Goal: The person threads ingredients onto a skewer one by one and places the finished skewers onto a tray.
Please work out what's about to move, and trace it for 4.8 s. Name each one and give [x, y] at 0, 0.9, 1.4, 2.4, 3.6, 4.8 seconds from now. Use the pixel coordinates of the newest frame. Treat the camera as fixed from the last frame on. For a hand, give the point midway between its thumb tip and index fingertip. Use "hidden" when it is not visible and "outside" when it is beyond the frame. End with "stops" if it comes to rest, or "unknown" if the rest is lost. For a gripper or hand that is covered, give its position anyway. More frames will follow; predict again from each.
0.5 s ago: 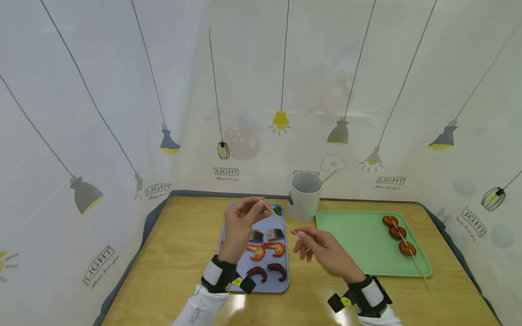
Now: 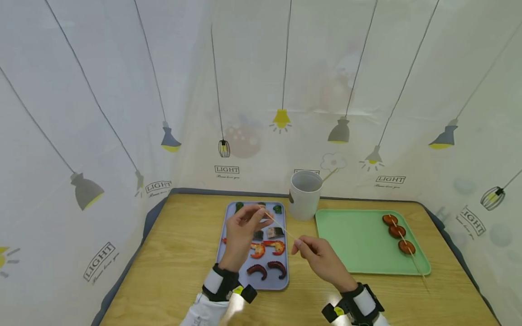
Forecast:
wooden skewer: [285, 230] [296, 225] [297, 225] [300, 227] [287, 244] [285, 243]
orange shrimp: [224, 242] [224, 242] [237, 247] [240, 251] [260, 214] [270, 219]
left hand: [265, 207] [241, 209] [235, 239] [235, 245] [251, 217] [259, 223]
right hand: [294, 242] [307, 241] [309, 243] [313, 245] [305, 256] [299, 255]

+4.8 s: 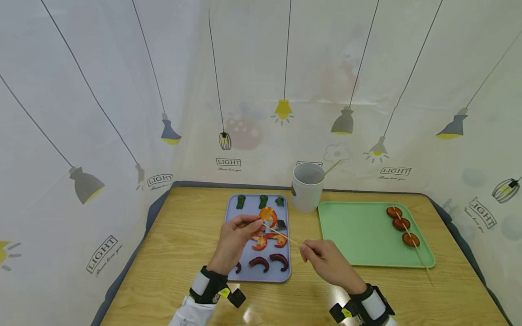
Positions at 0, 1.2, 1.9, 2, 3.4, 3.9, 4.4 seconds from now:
wooden skewer: [286, 237] [281, 233] [292, 222] [293, 222] [299, 225] [301, 218] [298, 222]
orange shrimp: [268, 215] [294, 229] [304, 222] [305, 222] [311, 223] [315, 220] [311, 223]
orange shrimp: [259, 242] [259, 242] [259, 242] [259, 242] hidden [259, 214] [264, 200]
left hand: [261, 217] [286, 231] [263, 217] [261, 221] unknown
right hand: [301, 249] [296, 245] [306, 237] [307, 238] [312, 239] [315, 236] [313, 240]

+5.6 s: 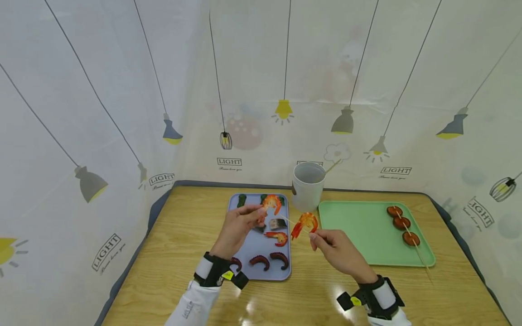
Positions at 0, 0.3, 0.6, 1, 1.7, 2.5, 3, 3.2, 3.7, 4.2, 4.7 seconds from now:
orange shrimp: [272, 202] [274, 204] [277, 208] [285, 217] [287, 214] [297, 212] [296, 212] [296, 212] [297, 211] [297, 212] [291, 216]
orange shrimp: [278, 237] [278, 237] [278, 237] [278, 237] [278, 237] [278, 237] [280, 238] [280, 239] [279, 236] [269, 207] [268, 199]
left hand: [264, 206] [266, 208] [270, 212] [275, 218] [279, 218] [280, 228] [275, 231] [275, 232] [274, 232] [265, 207] [261, 201]

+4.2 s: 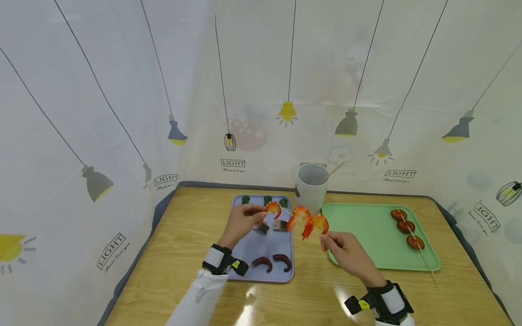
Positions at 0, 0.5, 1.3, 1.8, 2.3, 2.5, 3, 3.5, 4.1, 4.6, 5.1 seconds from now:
wooden skewer: [302, 221] [296, 223] [293, 221] [293, 221] [294, 222] [294, 223] [297, 220] [312, 213] [361, 208] [392, 223] [392, 236]
orange shrimp: [319, 223] [314, 224] [311, 224] [311, 225] [312, 226] [312, 226] [314, 224] [328, 221] [373, 217] [400, 230] [393, 237]
orange shrimp: [301, 214] [294, 217] [291, 217] [292, 217] [292, 219] [292, 219] [295, 216] [310, 210] [358, 204] [389, 217] [387, 224]
orange shrimp: [273, 208] [272, 200] [275, 204] [278, 205] [278, 205] [279, 206] [283, 202] [299, 195] [351, 188] [382, 203] [382, 217]
left hand: [268, 209] [265, 202] [268, 206] [271, 207] [271, 212] [272, 212] [277, 207] [288, 218] [321, 235] stops

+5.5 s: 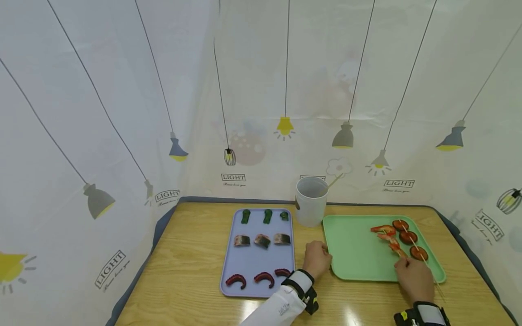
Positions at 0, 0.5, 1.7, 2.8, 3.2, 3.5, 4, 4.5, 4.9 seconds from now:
wooden skewer: [397, 249] [399, 249] [397, 250] [399, 260] stops
wooden skewer: hidden hidden hidden hidden hidden hidden [327, 187] [327, 187] [315, 182]
left hand: [325, 247] [326, 248] [327, 247] [299, 184] [312, 184] [319, 185] [324, 187] [323, 187] [316, 178]
right hand: [395, 260] [399, 264] [391, 253] [325, 196] [317, 195] stops

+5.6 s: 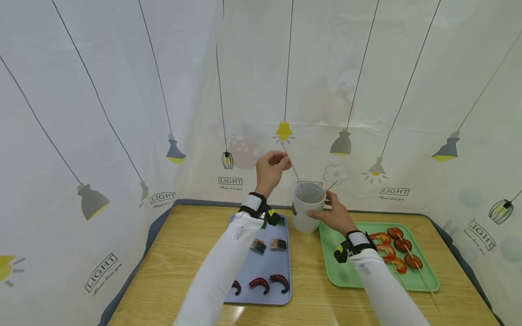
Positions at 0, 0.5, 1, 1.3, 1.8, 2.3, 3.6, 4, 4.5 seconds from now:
wooden skewer: [293, 168] [283, 188] [300, 228] [293, 230] [287, 231] [291, 231] [308, 232] stops
dark red octopus tentacle: [281, 280] [281, 280] [281, 280] [281, 280] [281, 280] [281, 280] [282, 279] [279, 275] [270, 237]
left hand: [288, 157] [276, 179] [282, 207] [283, 217] [281, 222] [281, 222] [278, 272] [276, 269] [267, 235]
right hand: [315, 199] [320, 209] [306, 226] [299, 243] [301, 253] [306, 253] [319, 254] stops

